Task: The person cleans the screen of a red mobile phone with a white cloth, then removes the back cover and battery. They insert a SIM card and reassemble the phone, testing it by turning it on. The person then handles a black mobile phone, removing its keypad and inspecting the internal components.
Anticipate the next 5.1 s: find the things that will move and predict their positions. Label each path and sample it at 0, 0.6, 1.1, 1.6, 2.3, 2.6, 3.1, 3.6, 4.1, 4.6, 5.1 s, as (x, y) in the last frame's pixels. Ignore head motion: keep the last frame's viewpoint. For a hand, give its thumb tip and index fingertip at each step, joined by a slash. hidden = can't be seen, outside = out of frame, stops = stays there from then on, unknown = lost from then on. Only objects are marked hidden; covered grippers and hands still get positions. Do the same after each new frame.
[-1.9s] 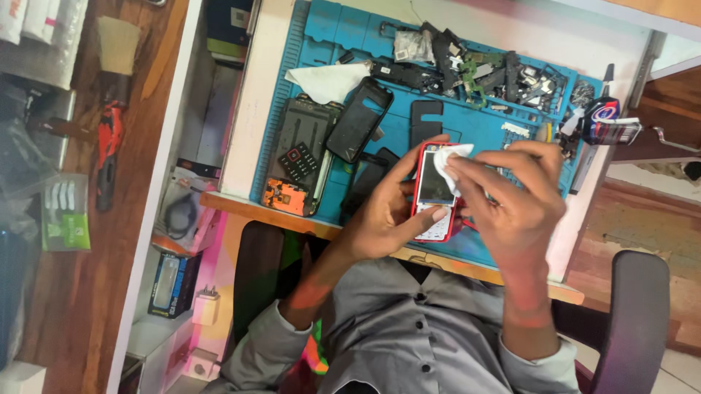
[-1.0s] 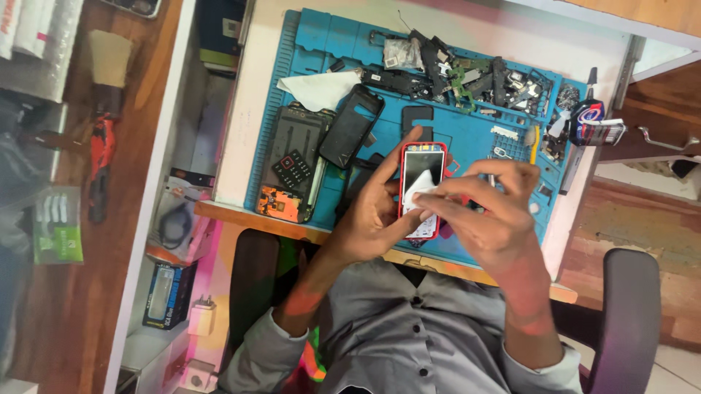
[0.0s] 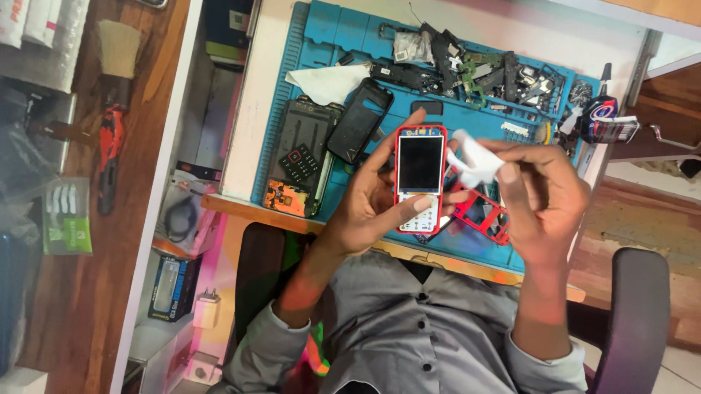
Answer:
red mobile phone: (421, 180) (428, 181) (431, 187) (440, 200) (440, 203) (434, 197) (433, 196) (432, 195) stops
small white cleaning cloth: (475, 161) (452, 183) (447, 192) (453, 183) (456, 181) (468, 180) (462, 188) (458, 185) (456, 191) (453, 182) (454, 184)
left hand: (424, 203)/(416, 117) (429, 214)/(428, 131) (435, 217)/(434, 136) (442, 228)/(444, 147) (446, 230)/(449, 155) (437, 224)/(443, 143) (435, 226)/(443, 143) (436, 222)/(441, 142) (434, 224)/(437, 140) stops
right hand: (506, 169)/(506, 163) (440, 183)/(452, 163) (426, 192)/(453, 143) (438, 171)/(462, 154) (435, 174)/(465, 167) (452, 181)/(461, 162) (442, 194)/(458, 160) (437, 193)/(455, 156) (437, 206)/(448, 153) (446, 201)/(453, 143) (438, 197)/(449, 143)

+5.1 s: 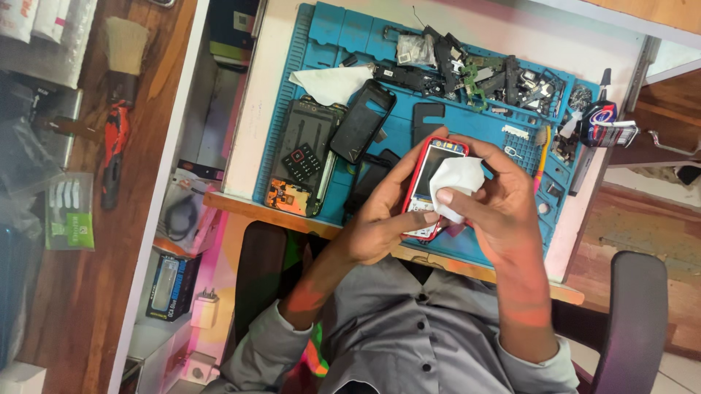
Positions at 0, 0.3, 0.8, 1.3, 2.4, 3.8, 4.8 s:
red mobile phone: (434, 188) (436, 190) (435, 188) (439, 189) (437, 189) (385, 179) (388, 174)
small white cleaning cloth: (457, 183) (446, 181) (460, 184) (463, 184) (457, 181) (505, 169) (516, 158)
left hand: (438, 219)/(439, 135) (442, 216)/(439, 135) (441, 218)/(437, 136) (444, 219)/(440, 138) (444, 217)/(441, 132) (384, 164)/(413, 115) (410, 168)/(395, 123)
right hand: (441, 195)/(452, 142) (429, 201)/(449, 147) (441, 197)/(451, 142) (442, 198)/(454, 145) (438, 187)/(452, 146) (479, 163)/(483, 156) (469, 171)/(454, 158)

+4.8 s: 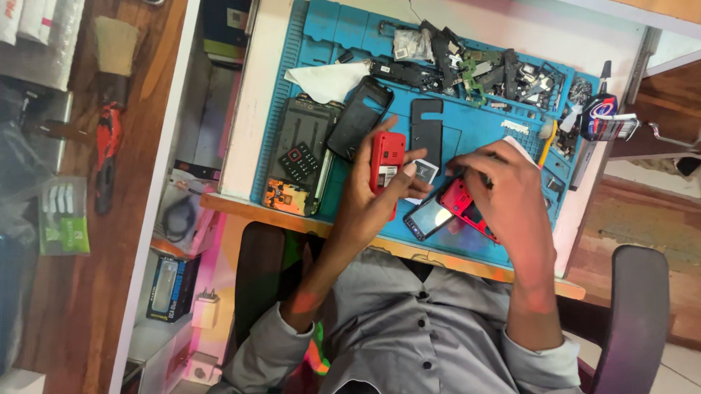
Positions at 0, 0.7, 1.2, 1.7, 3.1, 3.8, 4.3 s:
red mobile phone: (387, 173) (372, 166) (373, 167) (377, 166) (369, 167) (372, 169) (383, 170)
red phone front housing: (470, 209) (462, 222) stops
small red SIM card: hidden hidden hidden hidden hidden (451, 179) (434, 169)
left hand: (409, 166)/(393, 121) (383, 151)/(354, 106) (383, 150)/(359, 108) (416, 167)/(418, 151) (410, 163)/(403, 181) (409, 162)/(408, 180) (422, 171)/(418, 181)
right hand: (468, 169)/(454, 156) (451, 182)/(453, 171) (447, 192)/(445, 180) (445, 192)/(448, 182) (444, 190)/(444, 176) (454, 189)/(454, 181) (440, 182)/(437, 165)

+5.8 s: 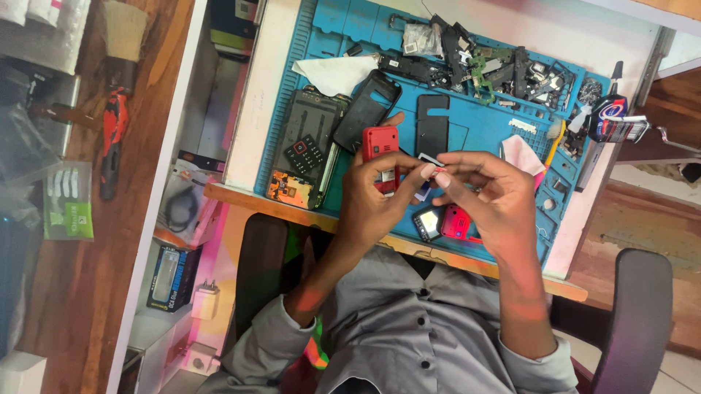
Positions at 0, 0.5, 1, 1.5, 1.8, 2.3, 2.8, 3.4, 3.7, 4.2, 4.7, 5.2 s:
right hand: (444, 180)/(444, 159) (447, 181)/(449, 152) (445, 182)/(450, 154) (446, 182)/(455, 151) (448, 178)/(451, 161) (449, 179)/(453, 161) (444, 176)/(449, 159) (440, 177)/(443, 158) (443, 172)/(444, 154) (441, 166)/(438, 159) stops

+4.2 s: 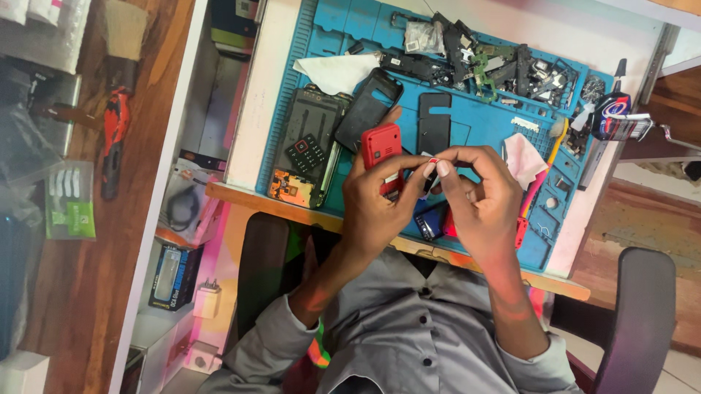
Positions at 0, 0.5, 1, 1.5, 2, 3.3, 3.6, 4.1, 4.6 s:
right hand: (442, 165)/(439, 158) (443, 167)/(441, 163) (439, 168)/(438, 162) (440, 171)/(438, 164) (439, 172)/(436, 163) (441, 174)/(443, 161) (443, 174)/(445, 161) (450, 180)/(447, 166) (453, 177)/(448, 166)

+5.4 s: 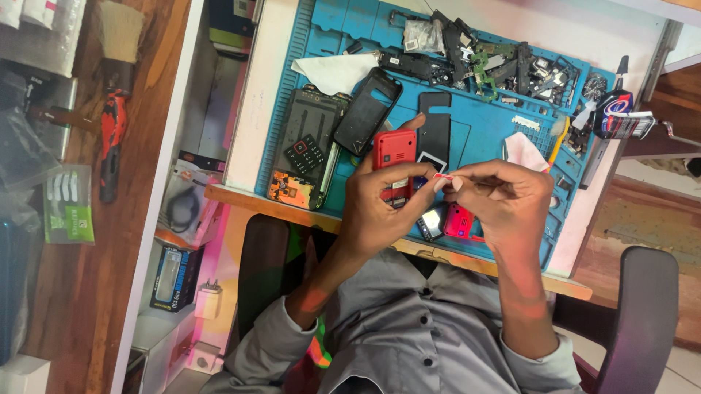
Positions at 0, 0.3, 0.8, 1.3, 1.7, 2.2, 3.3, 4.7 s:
left hand: (437, 187)/(431, 172) (439, 185)/(435, 170) (429, 169)/(426, 164) (434, 176)/(430, 167) (431, 172)/(427, 164) (432, 184)/(433, 167) (433, 186)/(430, 170) (424, 163)/(438, 140)
right hand: (451, 183)/(455, 171) (452, 181)/(454, 171) (447, 178)/(442, 171) (449, 176)/(450, 171) (447, 177)/(447, 166) (452, 176)/(454, 163) (449, 180)/(450, 167) (461, 178)/(468, 136)

